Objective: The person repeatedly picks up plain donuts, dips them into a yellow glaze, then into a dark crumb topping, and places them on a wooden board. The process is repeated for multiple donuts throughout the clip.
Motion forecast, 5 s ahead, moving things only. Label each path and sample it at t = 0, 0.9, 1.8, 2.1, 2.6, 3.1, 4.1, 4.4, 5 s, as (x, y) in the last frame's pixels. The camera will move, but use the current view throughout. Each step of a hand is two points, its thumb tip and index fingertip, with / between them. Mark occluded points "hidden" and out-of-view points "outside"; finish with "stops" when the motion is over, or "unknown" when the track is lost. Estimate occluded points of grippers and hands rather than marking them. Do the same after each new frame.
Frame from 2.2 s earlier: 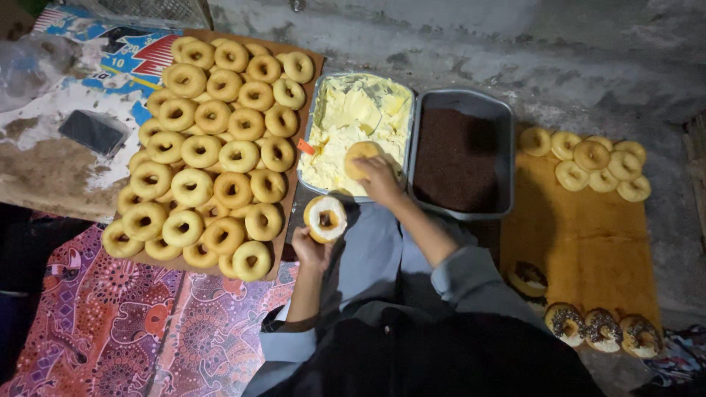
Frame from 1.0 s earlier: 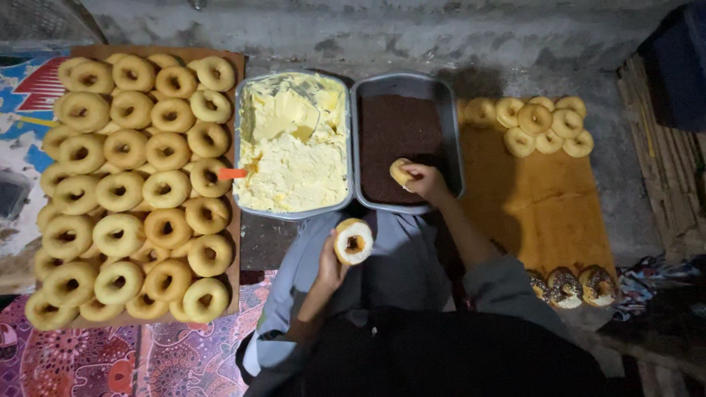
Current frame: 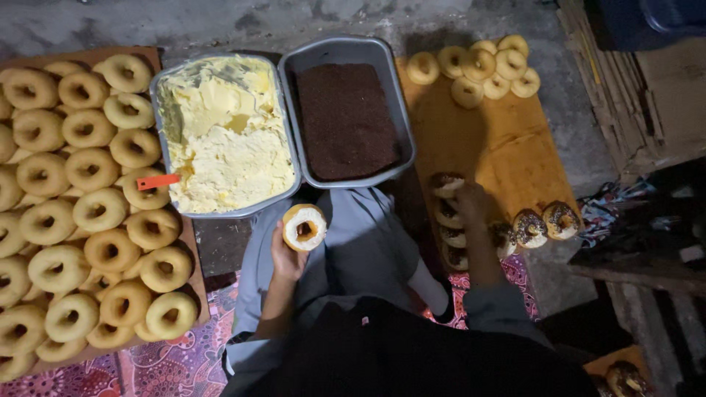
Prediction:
ring donut: (303, 227) (349, 152) (450, 158) (442, 167) stops
ring donut: (422, 68) (422, 68) (422, 68) (422, 68) (422, 68) (422, 68) (422, 68) (432, 99) (317, 251)
ring donut: (453, 62) (453, 62) (453, 62) (453, 62) (453, 62) (453, 62) (446, 74) (455, 106) (306, 219)
left hand: (278, 223)/(300, 213) (287, 222)/(301, 215) (288, 218)/(302, 208) (293, 219)/(306, 209) (296, 216)/(308, 207) (292, 214)/(306, 201) (286, 204)/(311, 196) (291, 204)/(312, 197) (292, 223)/(315, 209)
right hand: (461, 187)/(466, 176) (359, 147)/(356, 136) (468, 156)/(470, 149) (457, 163)/(463, 159) (436, 167)/(439, 168) (450, 133)/(457, 133) (430, 88)/(440, 89) (429, 106)/(441, 105) (314, 234)/(316, 214)

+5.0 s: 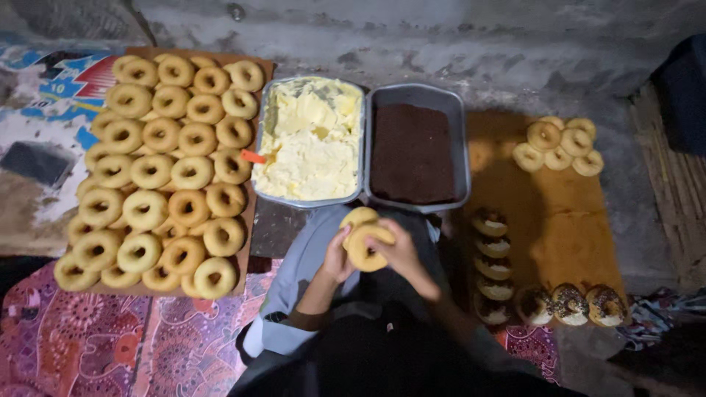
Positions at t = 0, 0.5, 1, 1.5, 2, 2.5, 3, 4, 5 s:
ring donut: (368, 248) (288, 213) (260, 208) (267, 211) (313, 198) (311, 220) (315, 220) (407, 179) (495, 199)
ring donut: (360, 225) (280, 224) (265, 227) (269, 228) (289, 224) (296, 216) (301, 223) (344, 233) (351, 232)
left hand: (347, 225)/(368, 220) (272, 228)/(284, 213) (250, 221)/(268, 206) (256, 220)/(275, 205) (261, 220)/(290, 208) (292, 225)/(294, 209) (290, 227)/(299, 211) (320, 229)/(340, 223) (322, 229)/(342, 225)
right hand: (364, 238)/(370, 222) (302, 226)/(304, 208) (288, 229)/(272, 215) (294, 225)/(280, 214) (323, 222)/(310, 202) (316, 226)/(320, 204) (321, 240)/(325, 212) (411, 181)/(411, 168) (508, 196)/(507, 192)

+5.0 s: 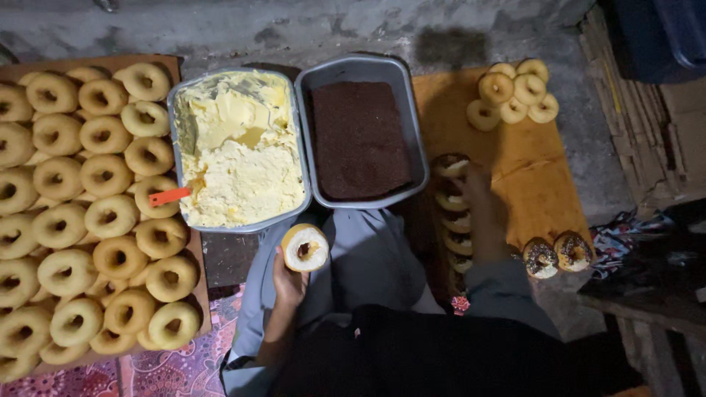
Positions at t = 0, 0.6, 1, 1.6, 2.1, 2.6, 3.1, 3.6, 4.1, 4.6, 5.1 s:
ring donut: (304, 248) (347, 254) (356, 173) (438, 159) (439, 149) (436, 155) stops
ring donut: (483, 115) (483, 115) (483, 115) (483, 115) (483, 115) (483, 115) (471, 113) (492, 147) (346, 252) (277, 231) (238, 172)
golden-brown ring donut: (495, 88) (495, 88) (495, 88) (495, 88) (495, 88) (495, 88) (486, 89) (520, 135) (331, 216) (255, 257) (224, 257)
left hand: (275, 248)/(296, 237) (331, 230)/(345, 227) (292, 238)/(306, 233) (290, 237)/(304, 229) (294, 235)/(310, 227) (293, 232)/(312, 221) (294, 229)/(313, 220) (300, 230)/(317, 219) (326, 237)/(335, 218) (224, 262)/(249, 240) (192, 269)/(215, 247)
right hand: (464, 162)/(462, 157) (359, 231)/(343, 226) (358, 177)/(354, 160) (465, 159)/(460, 157) (448, 145)/(454, 142) (473, 113)/(490, 102) (466, 102)/(488, 85) (486, 148)/(516, 137) (356, 261)/(370, 210) (284, 254)/(287, 226) (238, 195)/(223, 186)

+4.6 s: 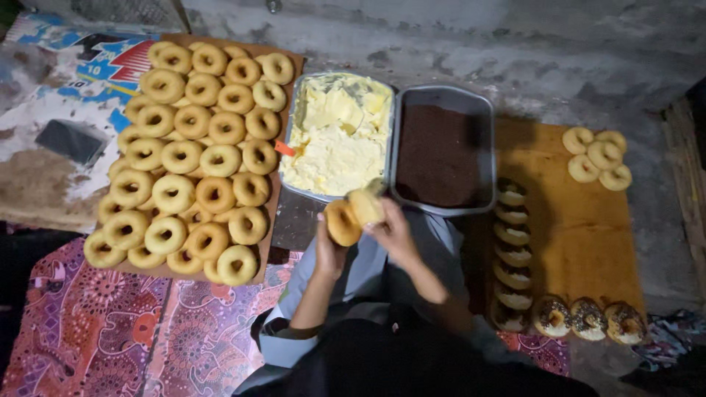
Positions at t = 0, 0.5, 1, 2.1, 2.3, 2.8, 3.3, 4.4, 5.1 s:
ring donut: (366, 207) (345, 154) (349, 159) (355, 226) (360, 219) (368, 218) (435, 184) (509, 177) (512, 175)
golden-brown ring donut: (342, 223) (312, 217) (311, 211) (338, 219) (343, 213) (348, 213) (371, 235) (370, 232) (459, 180)
left hand: (319, 217)/(340, 208) (286, 218)/(308, 207) (289, 216)/(307, 203) (330, 220)/(340, 206) (335, 219)/(342, 201) (330, 205)/(354, 199) (347, 223)/(368, 220) (347, 222)/(373, 220) (374, 215)/(388, 219)
right hand: (371, 226)/(381, 202) (342, 171)/(334, 159) (343, 176)/(336, 163) (366, 224)/(363, 219) (365, 230)/(368, 211) (376, 252)/(366, 224) (433, 192)/(432, 180) (527, 168)/(532, 162) (457, 183)/(458, 174)

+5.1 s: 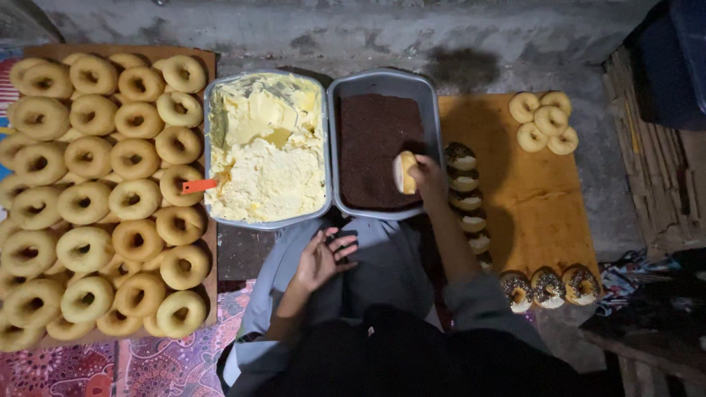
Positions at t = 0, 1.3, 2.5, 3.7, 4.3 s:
golden-brown ring donut: (406, 172) (458, 134) (451, 131) stops
ring donut: (532, 137) (532, 137) (527, 149) (274, 198) (277, 176)
ring donut: (550, 120) (550, 120) (549, 135) (261, 247) (250, 243)
left hand: (320, 231)/(336, 231) (330, 231)/(347, 227) (332, 222)/(349, 221) (238, 248)/(258, 232) (225, 244)/(243, 228)
right hand: (405, 174)/(405, 164) (468, 127)/(469, 125) (523, 136)/(549, 130) (280, 217)/(267, 203) (273, 199)/(263, 185)

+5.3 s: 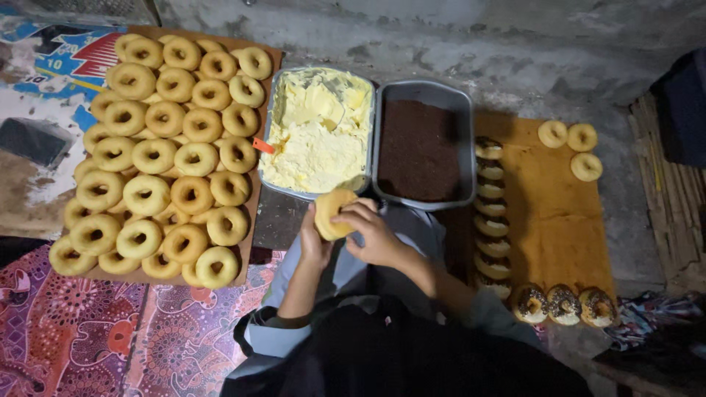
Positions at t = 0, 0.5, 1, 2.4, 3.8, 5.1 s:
ring donut: (338, 213) (358, 220) (383, 203) (421, 170) (493, 129) (493, 129)
ring donut: (323, 219) (341, 214) (347, 224) (356, 231) (367, 229) (494, 176)
left hand: (309, 205)/(330, 198) (340, 224)/(335, 204) (325, 219)/(344, 210) (335, 226)/(354, 222) (345, 221)/(368, 225) (365, 204)/(386, 210)
right hand: (351, 238)/(341, 222) (364, 221)/(365, 205) (377, 220)/(375, 197) (424, 179)/(425, 164) (473, 159)/(473, 153) (515, 175)/(507, 171)

